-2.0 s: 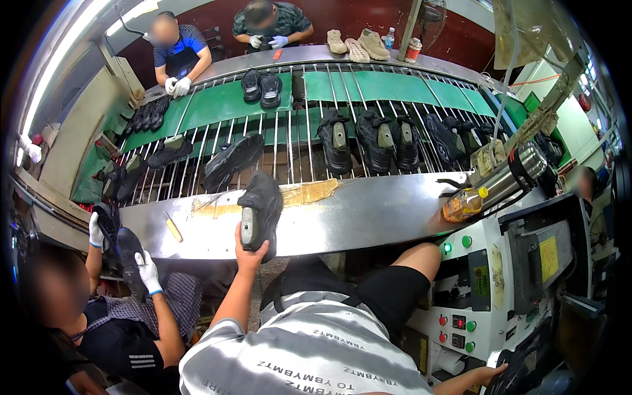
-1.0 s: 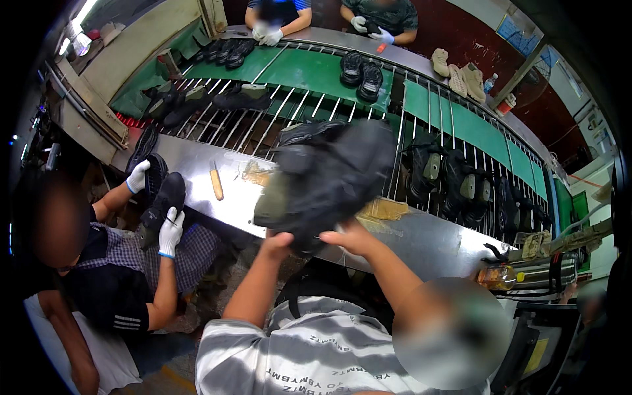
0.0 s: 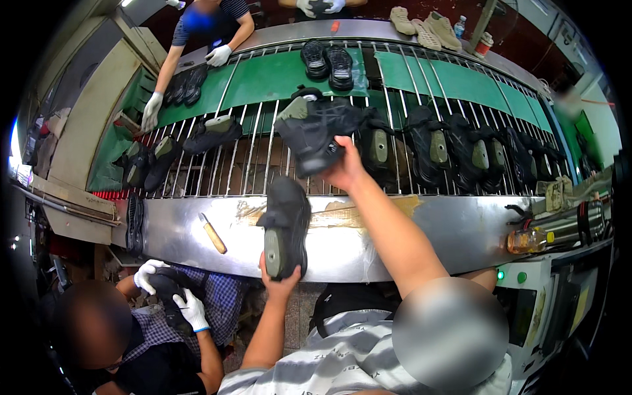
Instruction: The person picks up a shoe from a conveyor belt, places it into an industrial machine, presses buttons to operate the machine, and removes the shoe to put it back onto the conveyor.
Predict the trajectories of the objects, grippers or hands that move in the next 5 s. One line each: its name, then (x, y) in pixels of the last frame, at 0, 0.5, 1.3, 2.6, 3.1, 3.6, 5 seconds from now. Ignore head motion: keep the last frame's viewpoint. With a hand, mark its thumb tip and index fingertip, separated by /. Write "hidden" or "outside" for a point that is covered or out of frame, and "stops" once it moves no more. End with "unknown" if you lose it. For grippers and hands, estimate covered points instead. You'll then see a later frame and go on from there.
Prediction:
black shoe on a green last: (285, 227) (343, 144) hidden (380, 155) stops
black shoe on a green last: (321, 131) (531, 298) (549, 377) (546, 378) hidden hidden hidden
black shoe on a green last: hidden hidden (573, 304) (573, 304) (563, 288) (558, 328) (317, 136)
left hand: (299, 267)/(269, 249) (329, 167)/(303, 152) (388, 214)/(387, 211) (481, 292)/(479, 292) (340, 238)/(342, 237) (407, 246)/(406, 243) (328, 159)/(302, 152)
right hand: (336, 140)/(316, 143) (511, 332)/(516, 304) (550, 378)/(547, 384) (498, 359)/(502, 360) (577, 287)/(572, 305) (547, 327)/(550, 323) (491, 281)/(493, 278)

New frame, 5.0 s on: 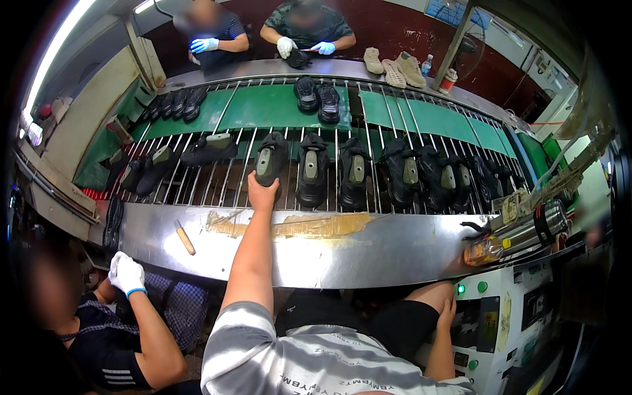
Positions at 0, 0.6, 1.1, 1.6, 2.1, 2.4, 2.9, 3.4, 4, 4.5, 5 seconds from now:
black shoe on a green last: (298, 59) (298, 59) (298, 59) (298, 59) (298, 59) (298, 59) (298, 59) (298, 59) (298, 59) (407, 108) (413, 122)
left hand: (277, 180)/(255, 172) (290, 198)/(269, 186) (320, 166)/(324, 155) (317, 167)/(322, 157) (319, 168)/(323, 157) (319, 168)/(324, 158) (319, 170)/(321, 159) (395, 139)/(389, 140) (418, 119)/(408, 122) (411, 113)/(404, 118) (431, 92)/(431, 104)
right hand: (447, 301)/(450, 298) (412, 331)/(406, 334) (412, 338)/(406, 341) (408, 343)/(401, 346) (409, 343)/(402, 346) (408, 346)/(401, 349) (435, 328)/(432, 329) (431, 235)/(433, 239) (424, 230)/(428, 234) (420, 232)/(425, 237) (425, 229)/(429, 234)

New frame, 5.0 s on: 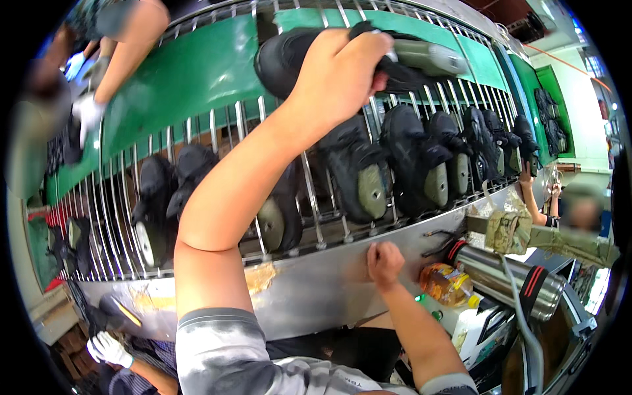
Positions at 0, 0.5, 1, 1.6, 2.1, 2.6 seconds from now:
black shoe on a green last: (355, 61) (331, 348) outside (515, 318) (504, 309) (515, 325)
left hand: (387, 43)/(386, 77) outside outside (365, 285)/(355, 286) (366, 287)/(357, 286) (419, 315)/(423, 308)
right hand: (373, 245)/(378, 253) (362, 300)/(369, 290) outside (522, 320)/(526, 325) (516, 308)/(519, 311) (504, 327)/(509, 322)

